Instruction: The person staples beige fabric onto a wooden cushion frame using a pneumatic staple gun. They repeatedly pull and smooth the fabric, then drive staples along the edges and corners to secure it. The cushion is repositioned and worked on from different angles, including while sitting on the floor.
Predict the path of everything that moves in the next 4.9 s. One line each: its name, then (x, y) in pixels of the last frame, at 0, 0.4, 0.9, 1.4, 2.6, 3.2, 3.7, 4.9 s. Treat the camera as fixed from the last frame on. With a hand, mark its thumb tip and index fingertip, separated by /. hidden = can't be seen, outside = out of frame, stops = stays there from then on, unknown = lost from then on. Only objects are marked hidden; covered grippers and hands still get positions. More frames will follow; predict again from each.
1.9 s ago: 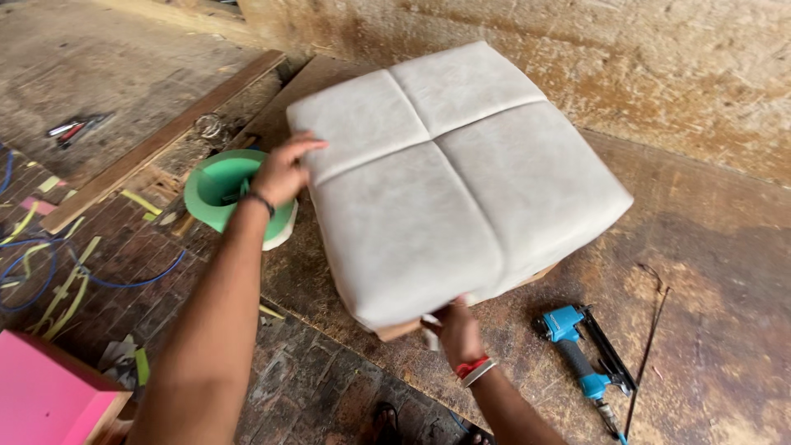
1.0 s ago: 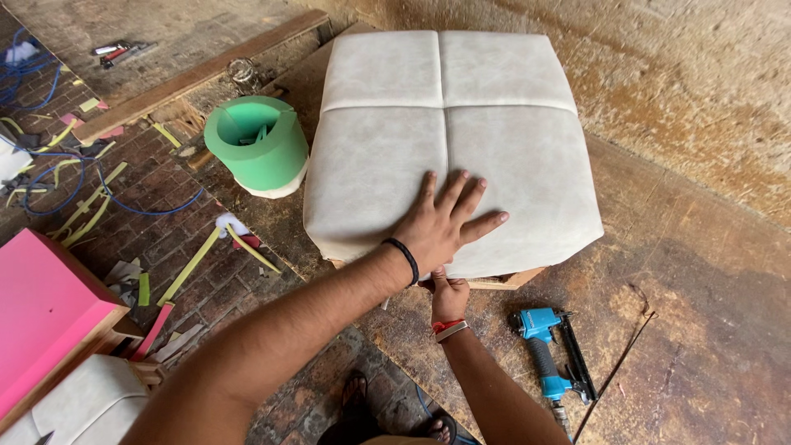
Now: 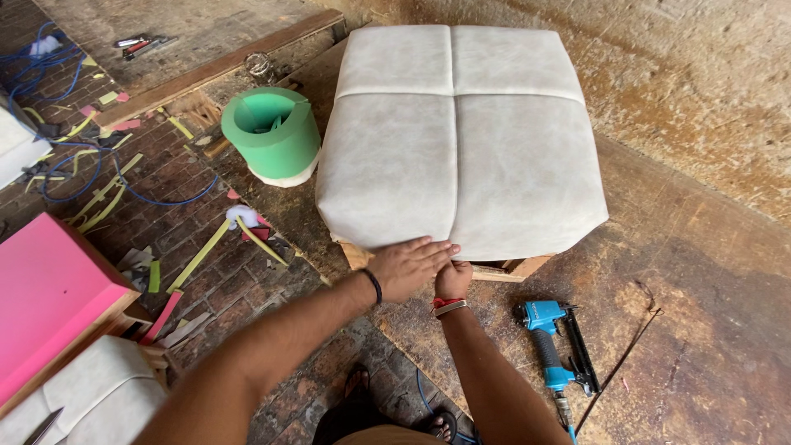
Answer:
beige cushioned stool with wooden frame: (459, 148) (460, 159) (459, 166) (461, 176) (468, 186) (469, 184) (469, 179) (443, 153)
blue pneumatic staple gun: (556, 345) (556, 345) (556, 345) (556, 345) (465, 297) (463, 296) (500, 315) (561, 345)
left hand: (431, 273)/(450, 247) (435, 254)/(427, 256) (439, 240)/(439, 246) (444, 240)/(426, 238) (448, 254)/(439, 244) (447, 255)/(443, 247) (450, 254)/(430, 244) (387, 232)/(377, 166)
right hand: (443, 241)/(436, 243) (443, 243)/(434, 251) (444, 242)/(433, 250) (495, 314)/(504, 307) (449, 314)/(453, 308) (446, 311)/(452, 309) (483, 329)/(498, 323) (546, 235)/(521, 231)

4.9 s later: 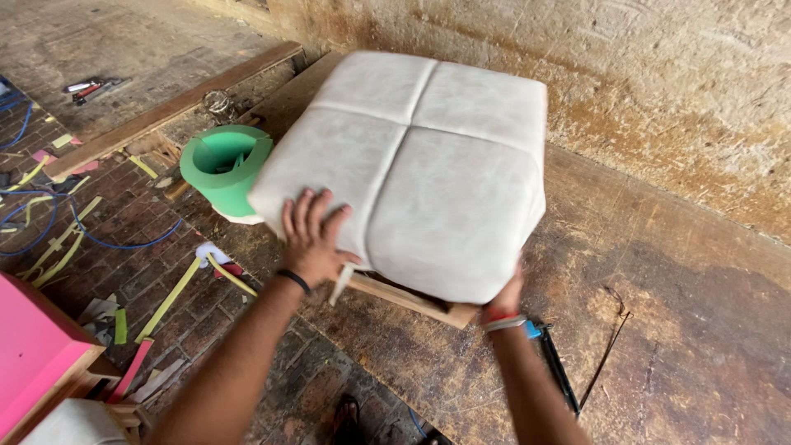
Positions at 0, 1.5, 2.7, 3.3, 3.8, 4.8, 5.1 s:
beige cushioned stool with wooden frame: (405, 179) (393, 213) (397, 213) (400, 219) (412, 233) (411, 231) (399, 211)
blue pneumatic staple gun: (548, 352) (548, 352) (548, 352) (532, 344) (428, 350) (499, 371) (542, 365)
left hand: (358, 261)/(341, 198) (399, 320)/(395, 305) (389, 279)/(387, 287) (390, 283)/(367, 273) (399, 296)/(387, 286) (398, 311)/(394, 302) (413, 347)/(417, 342)
right hand: (512, 250)/(489, 247) (390, 289)/(385, 298) (394, 293)/(388, 296) (506, 357)/(538, 341) (406, 374)/(416, 356) (479, 383)/(495, 380) (516, 368)/(545, 347)

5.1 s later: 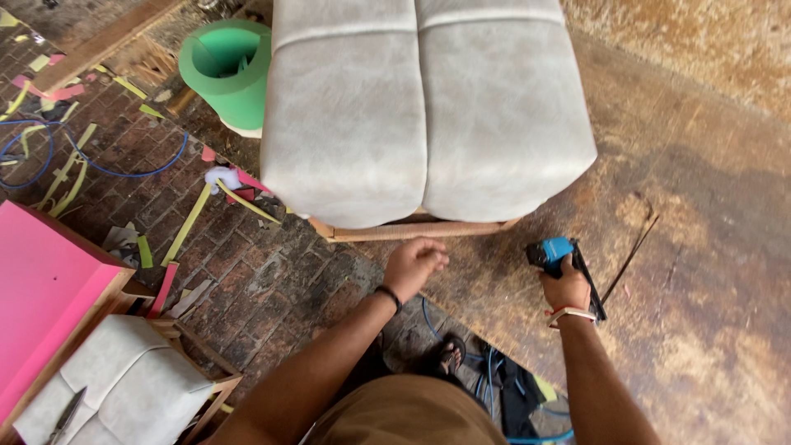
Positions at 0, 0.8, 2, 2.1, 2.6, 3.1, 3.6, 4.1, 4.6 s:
beige cushioned stool with wooden frame: (423, 109) (401, 94) (395, 69) (398, 71) (404, 81) (402, 73) (404, 83) (409, 106) (413, 111)
blue pneumatic staple gun: (564, 267) (558, 256) (558, 256) (558, 256) (558, 256) (558, 256) (558, 256) (559, 266) (456, 224)
left hand: (439, 251)/(442, 247) (426, 185)/(410, 142) (405, 178)/(444, 160) (394, 179)/(433, 164) (423, 150)/(441, 94) (406, 187)/(402, 198) (411, 167)/(407, 170) (412, 169)/(392, 170) (417, 177)/(394, 177)
right hand: (536, 271)/(566, 251) (553, 106)/(521, 106) (416, 185)/(411, 196) (413, 179)/(406, 188) (411, 166)/(405, 183) (414, 164)/(411, 187) (414, 168)/(409, 181) (535, 280)/(571, 258) (447, 253)/(454, 237)

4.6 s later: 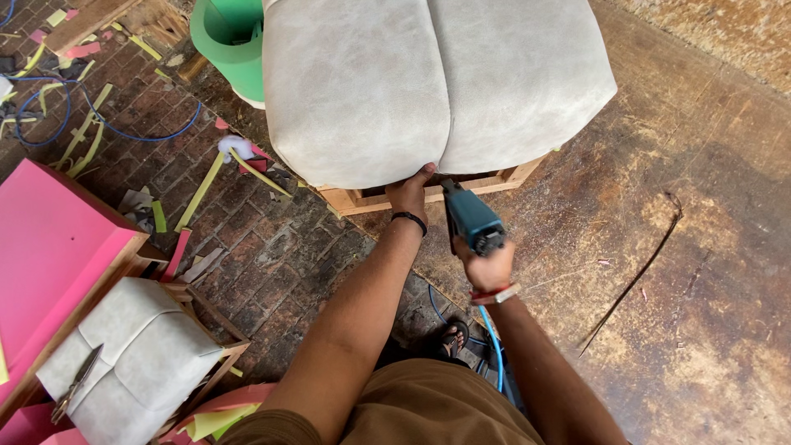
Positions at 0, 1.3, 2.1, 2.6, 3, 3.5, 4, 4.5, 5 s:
beige cushioned stool with wooden frame: (435, 89) (433, 87) (417, 43) (424, 67) (428, 63) (432, 63) (422, 49) (422, 70) (432, 77)
blue pneumatic staple gun: (473, 221) (535, 233) (562, 264) stops
left hand: (434, 162)/(410, 159) (430, 166)/(409, 163) (428, 124)/(391, 73) (306, 115)/(295, 62) (353, 87)/(331, 47) (383, 155)/(382, 115) (395, 161)/(395, 125) (369, 97)/(373, 60) (385, 81)/(394, 49)
right hand: (460, 244)/(468, 227) (518, 248)/(539, 234) (560, 48)/(529, 49) (483, 201)/(465, 189) (474, 210)/(466, 201) (467, 199)/(463, 192) (455, 170)/(448, 149) (394, 153)/(415, 106) (416, 81)/(463, 27)

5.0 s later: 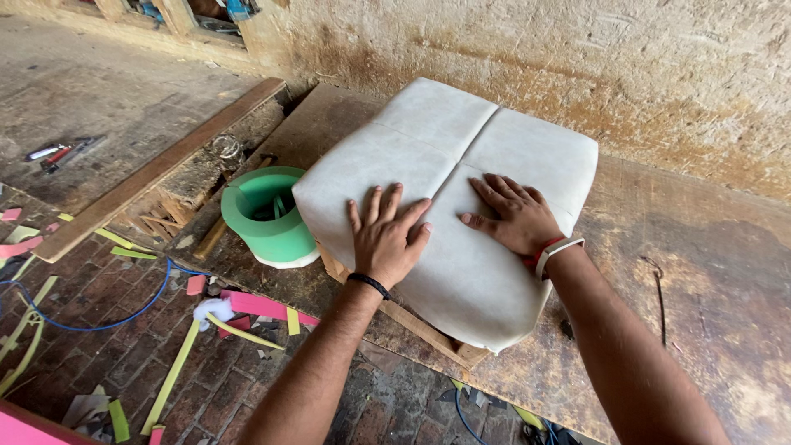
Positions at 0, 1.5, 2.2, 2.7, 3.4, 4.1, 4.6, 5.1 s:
beige cushioned stool with wooden frame: (447, 213) (476, 212) (451, 210) (408, 277) stops
blue pneumatic staple gun: (567, 329) (567, 329) (567, 329) (614, 359) outside outside outside outside
left hand: (426, 224)/(424, 200) (394, 213)/(384, 190) (330, 269)/(344, 271) (400, 334)/(409, 345) outside outside outside outside
right hand: (459, 220)/(473, 178) (522, 258)/(522, 234) (526, 288)/(516, 288) (572, 384)/(611, 350) outside outside outside outside

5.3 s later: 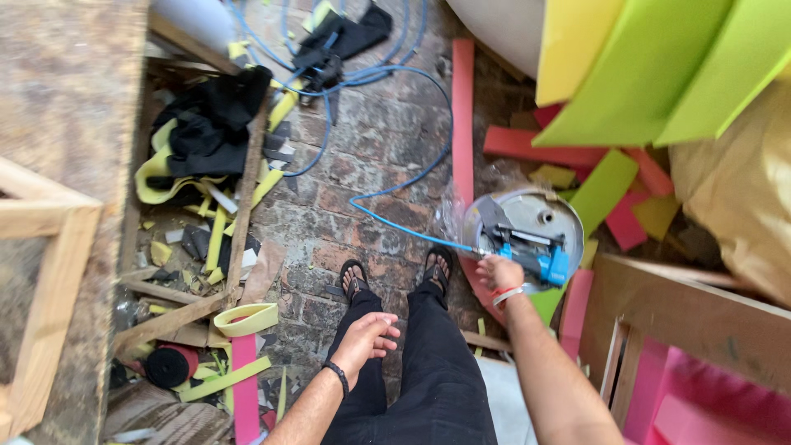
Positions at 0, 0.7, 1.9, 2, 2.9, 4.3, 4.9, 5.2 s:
strip of metal staples: hidden hidden outside outside (516, 269) hidden hidden hidden
left hand: (385, 320)/(395, 321) (68, 420)/(82, 400) outside outside (374, 378)/(377, 357) (305, 354)/(304, 342) outside/(146, 430) outside/(31, 421)
right hand: (488, 250)/(480, 250) (93, 320)/(98, 316) outside/(55, 438) outside/(49, 439) (504, 280)/(506, 281) (225, 303)/(230, 303) outside outside/(1, 245)

